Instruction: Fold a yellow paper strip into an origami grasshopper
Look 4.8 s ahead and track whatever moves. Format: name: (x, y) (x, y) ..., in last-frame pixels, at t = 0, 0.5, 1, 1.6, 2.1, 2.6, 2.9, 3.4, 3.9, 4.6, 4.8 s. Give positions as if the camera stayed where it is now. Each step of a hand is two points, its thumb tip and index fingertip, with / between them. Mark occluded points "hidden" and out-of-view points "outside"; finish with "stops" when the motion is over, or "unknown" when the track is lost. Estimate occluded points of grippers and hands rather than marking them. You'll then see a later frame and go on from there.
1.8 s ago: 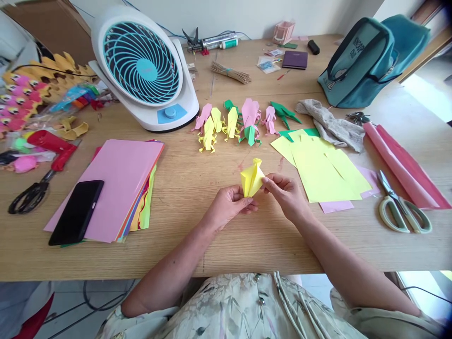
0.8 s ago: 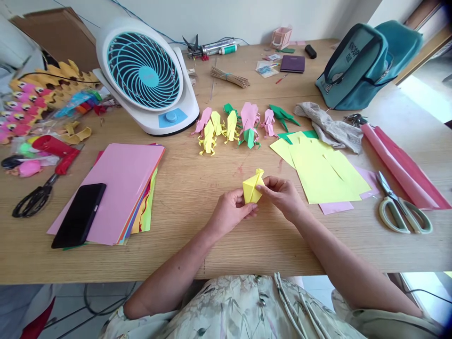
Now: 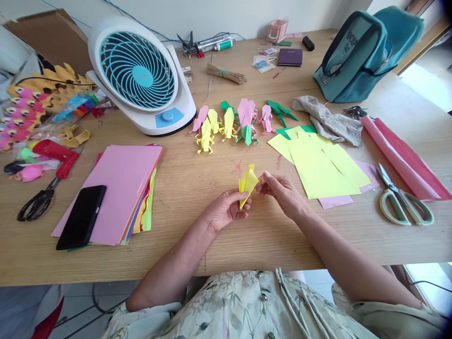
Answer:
folded yellow origami piece: (248, 185) (248, 183) (246, 181) (249, 187) (250, 202) (250, 202) (250, 201) (250, 199) (249, 198) stops
left hand: (251, 195)/(251, 194) (254, 194)/(252, 196) (259, 199)/(252, 198) (237, 187)/(236, 187) (246, 200)/(251, 197) (247, 200)/(254, 193) (247, 200)/(253, 193) (244, 201)/(254, 196) (241, 204)/(253, 200) (241, 211)/(256, 204) (242, 212)/(255, 204)
right hand: (265, 172)/(257, 190) (257, 180)/(259, 194) (252, 186)/(260, 194) (250, 188)/(266, 196) (252, 200)/(264, 203) (267, 201)/(264, 203) (266, 212)/(260, 209) (260, 214)/(255, 214) (259, 216)/(253, 216) (263, 226)/(251, 220) (263, 226)/(251, 220)

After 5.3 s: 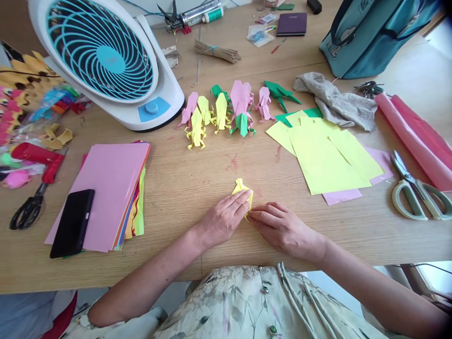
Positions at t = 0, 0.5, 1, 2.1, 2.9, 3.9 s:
left hand: (243, 213)/(254, 201) (255, 230)/(257, 198) (257, 238)/(254, 198) (260, 243)/(256, 199) (260, 249)/(263, 203) (233, 201)/(234, 183)
right hand: (260, 227)/(248, 224) (257, 231)/(247, 226) (257, 233)/(246, 228) (259, 237)/(250, 232) (269, 223)/(258, 222) (250, 194)/(252, 188)

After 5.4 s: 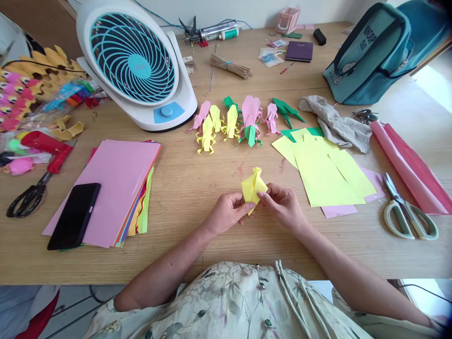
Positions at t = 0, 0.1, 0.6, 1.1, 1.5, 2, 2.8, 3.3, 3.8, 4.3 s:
large yellow paper sheet: (322, 174) (322, 174) (322, 174) (322, 174) (322, 174) (322, 174) (322, 174) (332, 173) (382, 158) (327, 157)
yellow paper strip: (352, 174) (352, 174) (352, 174) (352, 174) (352, 174) (352, 174) (352, 174) (360, 175) (400, 172) (400, 172)
left hand: (258, 205)/(254, 209) (258, 207)/(253, 210) (256, 208)/(247, 215) (257, 208)/(245, 215) (245, 195)/(243, 180) (249, 197)/(246, 184) (241, 192)/(234, 191) (240, 191)/(236, 189) stops
right hand: (257, 194)/(266, 205) (259, 191)/(266, 203) (267, 185)/(268, 202) (263, 187)/(266, 203) (261, 190)/(264, 208) (258, 194)/(259, 209) (289, 187)/(289, 177) (331, 202)/(330, 192) (398, 197)/(395, 186) (342, 189)/(354, 168)

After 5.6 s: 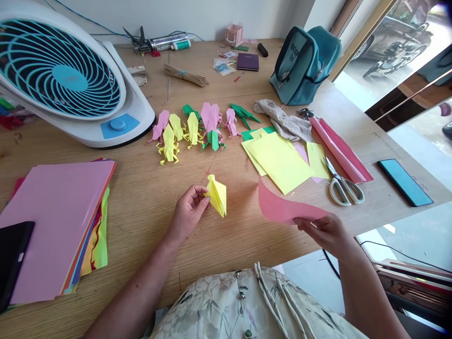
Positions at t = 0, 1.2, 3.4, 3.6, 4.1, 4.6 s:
pink paper strip: (288, 208) (270, 187) stops
long red folded sheet: (339, 150) (344, 135) hidden hidden hidden hidden
right hand: (297, 221)/(296, 227) (353, 165)/(352, 161) (271, 192)/(265, 189) (229, 193)/(224, 186) (216, 206)/(222, 208) (216, 208)/(226, 212)

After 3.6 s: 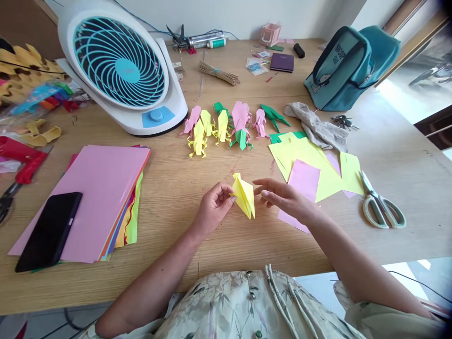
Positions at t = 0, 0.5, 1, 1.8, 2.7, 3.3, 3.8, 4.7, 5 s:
folded yellow origami piece: (244, 195) (242, 196) (239, 200) (239, 212) (235, 206) (236, 194) (232, 191) (231, 192) (239, 193)
left hand: (237, 197)/(233, 196) (239, 198)/(236, 190) (239, 196)/(233, 197) (239, 198)/(230, 207) (234, 195)/(224, 205) (233, 194)/(230, 203) (235, 195)/(231, 200) (238, 206)/(238, 177) (247, 212)/(241, 182)
right hand: (258, 193)/(250, 185) (243, 204)/(246, 207) (241, 206)/(250, 212) (242, 204)/(247, 216) (237, 210)/(253, 218) (241, 205)/(251, 216) (238, 209)/(248, 219) (244, 206)/(249, 220) (249, 202)/(248, 196)

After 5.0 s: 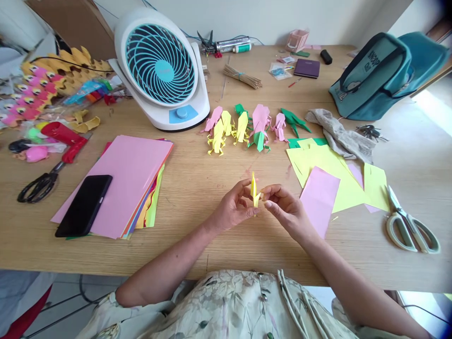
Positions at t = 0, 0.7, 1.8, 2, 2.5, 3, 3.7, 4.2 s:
folded yellow origami piece: (255, 191) (257, 190) (260, 205) (259, 208) (259, 206) (253, 206) (256, 209) (255, 210)
left hand: (262, 211)/(257, 182) (259, 203)/(253, 177) (256, 214)/(265, 198) (259, 207)/(266, 202) (252, 199)/(255, 199) (248, 195)/(249, 196) (258, 203)/(259, 196) (251, 204)/(258, 199)
right hand: (266, 201)/(263, 196) (267, 196)/(269, 195) (267, 202)/(262, 189) (269, 201)/(265, 200) (268, 199)/(271, 201) (257, 211)/(252, 195) (259, 209)/(252, 194) (255, 216)/(253, 189)

